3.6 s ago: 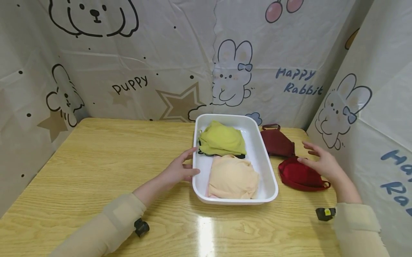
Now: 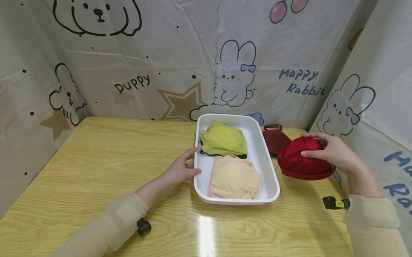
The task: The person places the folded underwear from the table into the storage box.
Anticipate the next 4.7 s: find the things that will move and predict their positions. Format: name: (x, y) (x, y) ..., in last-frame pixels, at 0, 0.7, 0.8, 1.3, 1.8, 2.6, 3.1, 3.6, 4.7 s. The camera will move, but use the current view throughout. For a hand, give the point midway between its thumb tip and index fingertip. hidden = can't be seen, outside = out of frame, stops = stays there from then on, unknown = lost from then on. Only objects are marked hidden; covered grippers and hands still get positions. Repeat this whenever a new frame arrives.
bright red folded bra: (305, 158) (303, 152) (302, 150) (284, 149) (266, 152) (244, 165) (238, 174) stops
right hand: (299, 144) (300, 137) (299, 135) (282, 133) (264, 136) (242, 150) (237, 159) (233, 161) (236, 159)

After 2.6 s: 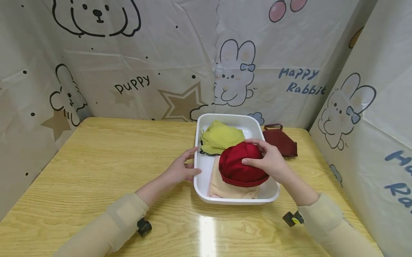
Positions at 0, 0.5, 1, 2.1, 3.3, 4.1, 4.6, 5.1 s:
bright red folded bra: (243, 165) (238, 173) stops
right hand: (242, 150) (236, 159) (233, 161) (236, 159) (250, 140) (270, 118) (279, 110) (282, 112)

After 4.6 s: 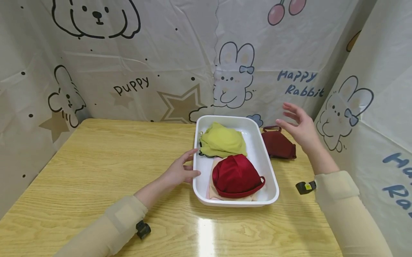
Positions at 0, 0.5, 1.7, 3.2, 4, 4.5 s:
right hand: (277, 112) (281, 114) (282, 132) (281, 137) (282, 135) (286, 132)

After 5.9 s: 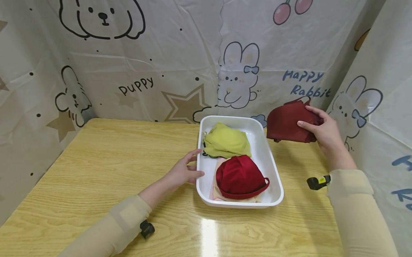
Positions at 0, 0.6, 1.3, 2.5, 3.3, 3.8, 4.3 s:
dark maroon folded bra: (292, 122) (281, 115) (261, 117) (234, 132) (229, 136) stops
right hand: (298, 114) (290, 109) (269, 110) (240, 125) (235, 129) (237, 132) (240, 129)

